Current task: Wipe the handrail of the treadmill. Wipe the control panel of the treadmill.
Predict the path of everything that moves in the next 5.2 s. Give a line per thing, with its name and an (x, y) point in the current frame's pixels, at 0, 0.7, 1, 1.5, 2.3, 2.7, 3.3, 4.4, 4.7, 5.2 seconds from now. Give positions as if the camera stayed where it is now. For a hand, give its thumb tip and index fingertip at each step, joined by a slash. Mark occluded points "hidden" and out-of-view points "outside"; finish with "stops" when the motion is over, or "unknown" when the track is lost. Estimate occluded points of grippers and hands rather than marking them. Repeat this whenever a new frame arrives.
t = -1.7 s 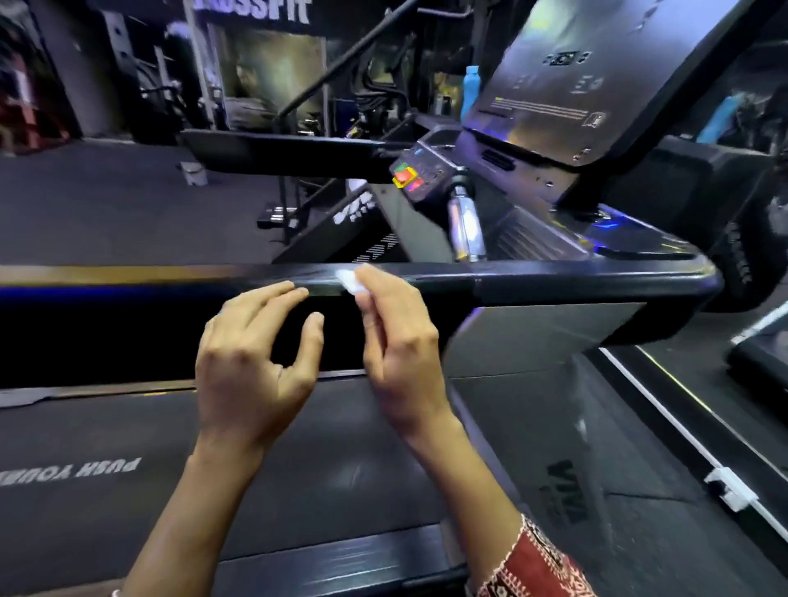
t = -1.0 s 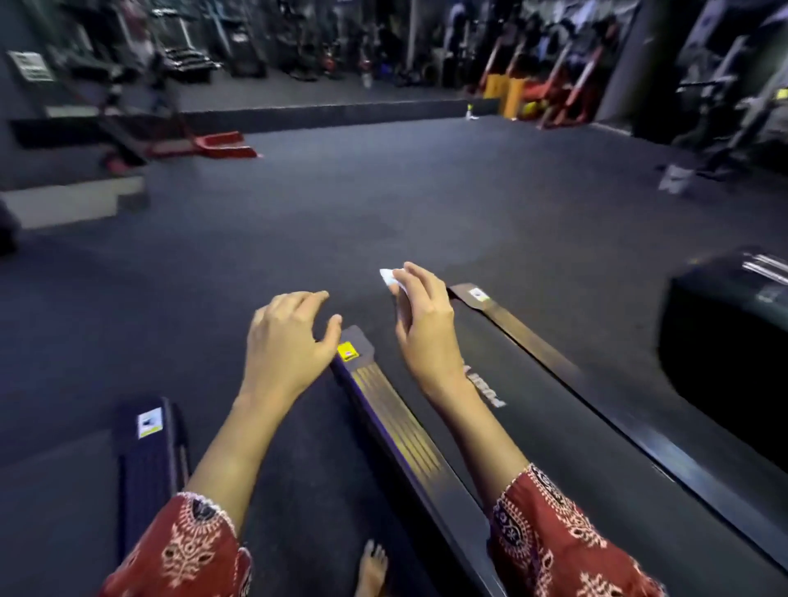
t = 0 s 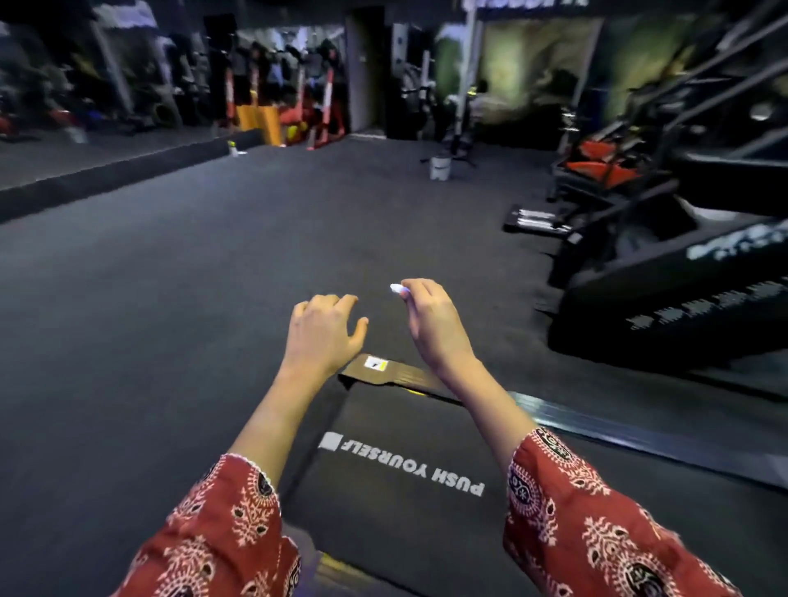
white folded wipe: (399, 291) (568, 250) (647, 181) outside outside outside outside outside outside outside
left hand: (360, 315)/(349, 297) (518, 247)/(513, 235) (600, 175)/(596, 168) (786, 109)/(782, 110) outside outside outside outside outside outside
right hand: (406, 291)/(405, 293) (585, 246)/(571, 247) (663, 179)/(650, 180) outside outside outside outside outside outside outside

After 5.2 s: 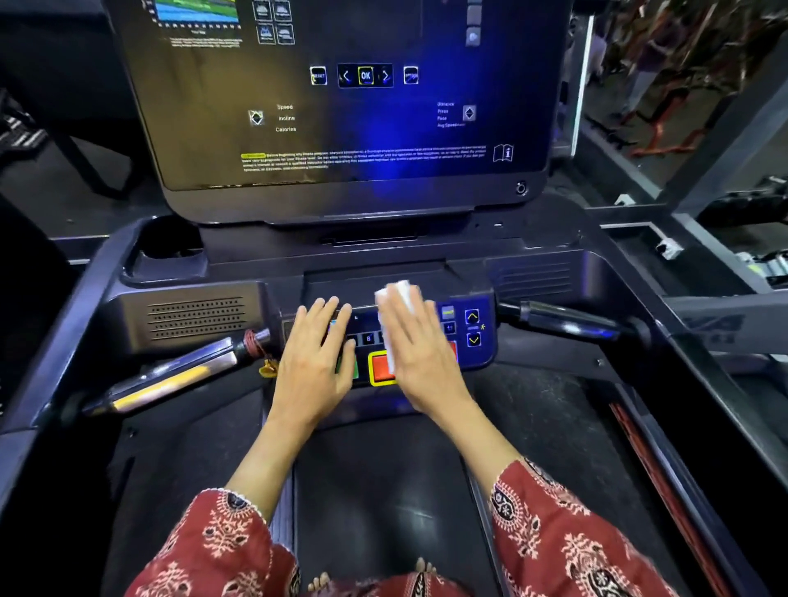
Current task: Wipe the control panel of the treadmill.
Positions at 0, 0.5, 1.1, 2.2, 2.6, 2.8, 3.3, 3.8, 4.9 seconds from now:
white folded wipe: (396, 297) (459, 327) (469, 326) (365, 352) (325, 342) (290, 334) (304, 308) (334, 302) (456, 289)
left hand: (344, 335)/(339, 304) (408, 327)/(397, 298) (429, 343)/(419, 303) (328, 387)/(315, 348) (303, 385)/(275, 344) (272, 381)/(248, 341) (243, 367)/(232, 335) (282, 334)/(274, 302) (425, 297)/(410, 292)
right hand: (396, 325)/(392, 291) (468, 345)/(469, 308) (474, 354)/(474, 317) (371, 391)/(361, 352) (332, 376)/(323, 328) (303, 372)/(288, 324) (294, 313)/(301, 292) (341, 311)/(348, 294) (468, 302)/(460, 283)

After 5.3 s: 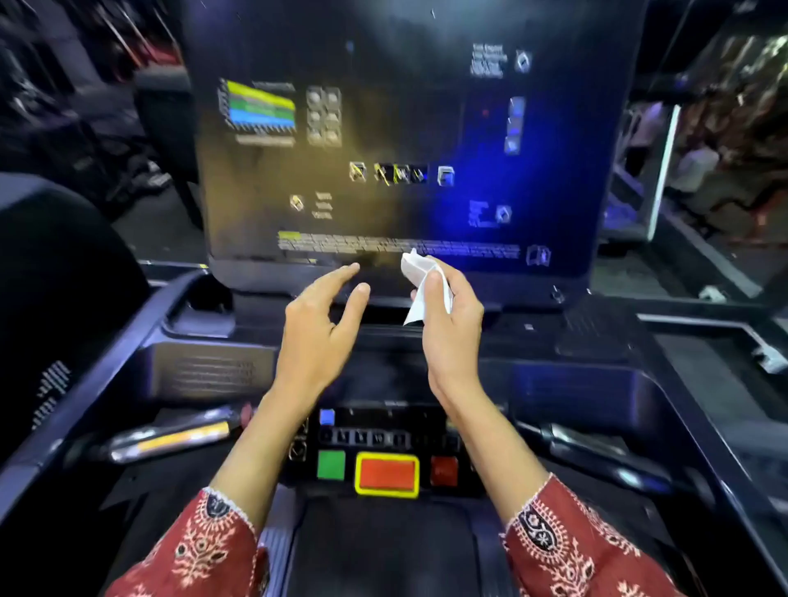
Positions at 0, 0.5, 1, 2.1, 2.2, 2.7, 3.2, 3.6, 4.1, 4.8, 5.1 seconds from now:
white folded wipe: (422, 281) (278, 7) outside outside outside (303, 25) outside outside (356, 68) (339, 100) (355, 55)
left hand: (357, 277)/(352, 255) (201, 34)/(199, 13) (182, 34)/(180, 3) (214, 51)/(208, 7) (222, 46)/(216, 0) (254, 59)/(251, 16) (284, 47)/outside (316, 70)/(303, 17) (317, 121)/(300, 70) (282, 158)/(260, 111) (297, 155)/(276, 107)
right hand: (427, 266)/(413, 251) (293, 1)/outside (226, 6)/outside (261, 29)/outside (251, 1)/outside (305, 58)/(309, 11) outside (360, 31)/outside (354, 102)/(355, 56) (324, 142)/(321, 101) (348, 93)/(347, 47)

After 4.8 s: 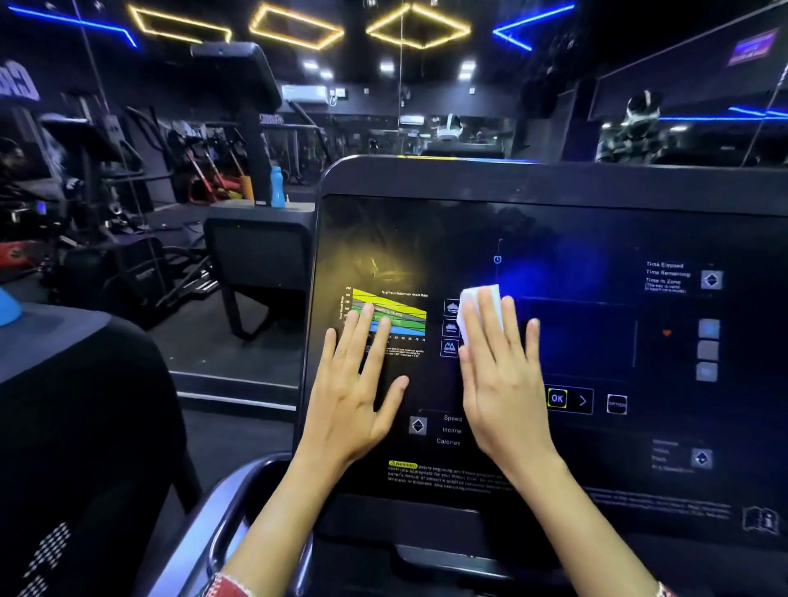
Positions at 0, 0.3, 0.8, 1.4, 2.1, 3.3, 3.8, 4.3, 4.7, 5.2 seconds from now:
white folded wipe: (479, 308) (502, 263) (578, 215) (496, 163) (600, 189) (608, 317) (622, 260) (610, 230) (602, 189) (648, 170)
left hand: (402, 367)/(381, 313) (420, 364)/(401, 310) (491, 289)/(471, 229) (477, 253)/(452, 195) (528, 260)/(507, 205) (512, 340)/(493, 283) (524, 324)/(507, 266) (553, 298)/(537, 239) (552, 262)/(533, 205) (566, 255)/(546, 202)
right hand: (458, 354)/(456, 306) (491, 300)/(490, 253) (549, 255)/(556, 205) (504, 194)/(507, 153) (591, 222)/(602, 175) (591, 354)/(603, 308) (609, 293)/(628, 248) (615, 264)/(621, 220) (607, 200)/(624, 157) (629, 206)/(640, 160)

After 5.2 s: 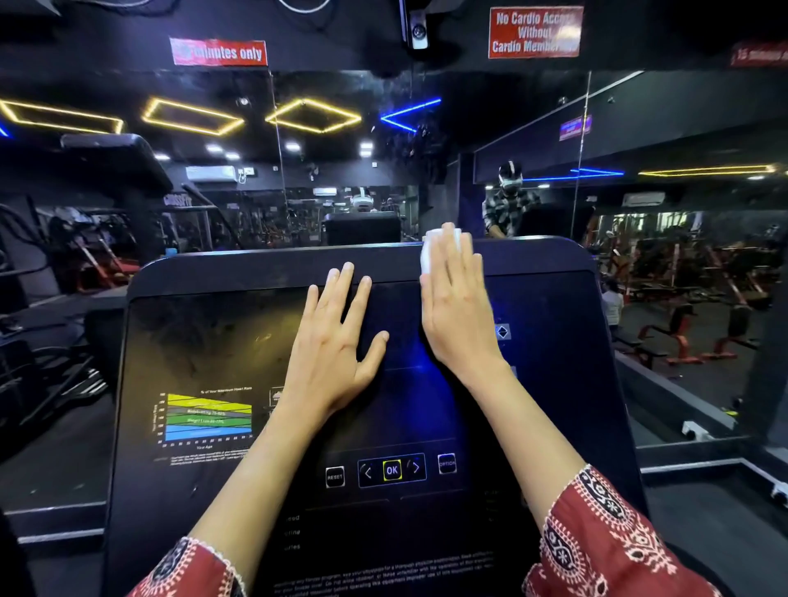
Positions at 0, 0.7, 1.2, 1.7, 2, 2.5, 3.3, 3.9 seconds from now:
white folded wipe: (436, 247) (440, 290) (481, 326) (515, 363) (522, 321) (496, 288) (531, 245) (567, 264)
left hand: (382, 328)/(361, 280) (400, 351)/(379, 302) (405, 381)/(385, 331) (422, 397)/(401, 344) (436, 388)/(415, 337) (454, 355)/(436, 306) (472, 321)/(450, 274) (500, 329)/(478, 284)
right hand: (428, 278)/(430, 239) (447, 326)/(446, 282) (473, 362)/(474, 317) (513, 393)/(520, 348) (515, 353)/(522, 309) (504, 320)/(503, 278) (534, 261)/(540, 227) (562, 284)/(566, 245)

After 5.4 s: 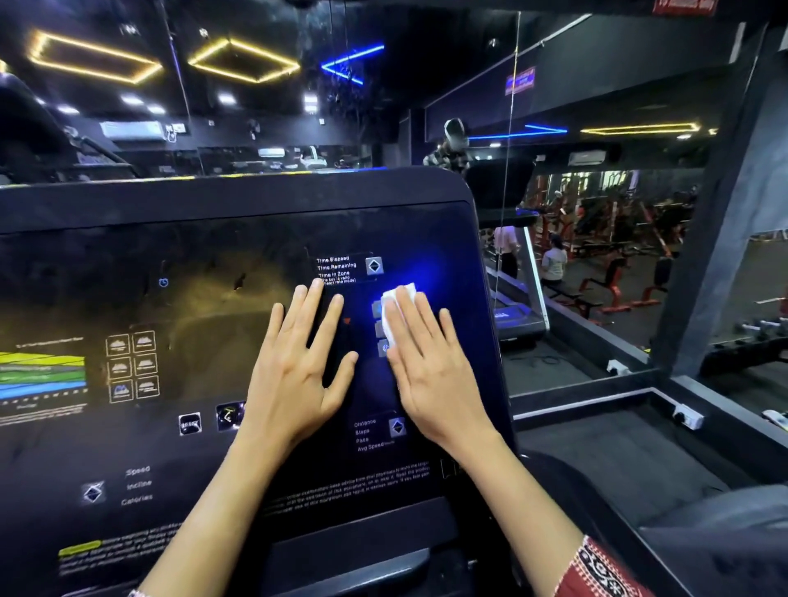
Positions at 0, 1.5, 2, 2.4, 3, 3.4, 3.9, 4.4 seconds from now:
white folded wipe: (395, 305) (464, 294) (465, 259) (405, 178) (383, 275) (409, 348) (420, 443) (471, 362)
left hand: (348, 347)/(331, 296) (395, 367)/(379, 314) (390, 312)/(370, 264) (372, 257)/(344, 210) (351, 324)/(328, 273) (338, 399)/(318, 344) (365, 472)/(349, 409) (388, 442)/(372, 381)
right hand: (407, 338)/(410, 292) (454, 325)/(476, 286) (451, 285)/(473, 247) (401, 215)/(403, 172) (390, 312)/(390, 268) (401, 395)/(401, 345) (430, 487)/(424, 436) (474, 392)/(492, 345)

